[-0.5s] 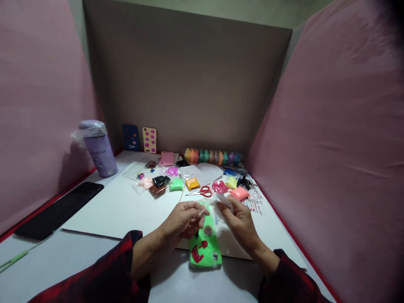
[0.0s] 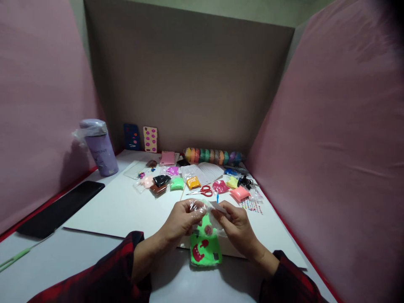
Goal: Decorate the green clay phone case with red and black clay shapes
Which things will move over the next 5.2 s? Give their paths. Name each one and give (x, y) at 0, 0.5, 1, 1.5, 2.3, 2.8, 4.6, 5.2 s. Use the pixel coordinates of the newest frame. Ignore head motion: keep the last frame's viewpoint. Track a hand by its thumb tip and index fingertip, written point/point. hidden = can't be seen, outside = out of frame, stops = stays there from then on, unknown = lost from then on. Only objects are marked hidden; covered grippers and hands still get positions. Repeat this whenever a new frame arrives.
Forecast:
small clear plastic bag: (209, 214) (207, 218) (209, 215) (210, 213) (210, 215) (211, 220) (257, 186) hidden
left hand: (211, 207)/(205, 210) (208, 213)/(204, 219) (211, 211)/(204, 216) (213, 218)/(209, 213) (207, 216)/(206, 220) (205, 219)/(203, 229) (194, 197)/(192, 198) (195, 196)/(190, 205)
right hand: (214, 211)/(217, 220) (212, 216)/(212, 223) (216, 210)/(220, 221) (215, 209)/(218, 218) (217, 212)/(216, 219) (215, 215)/(217, 224) (256, 183)/(254, 185) (241, 179)/(243, 172)

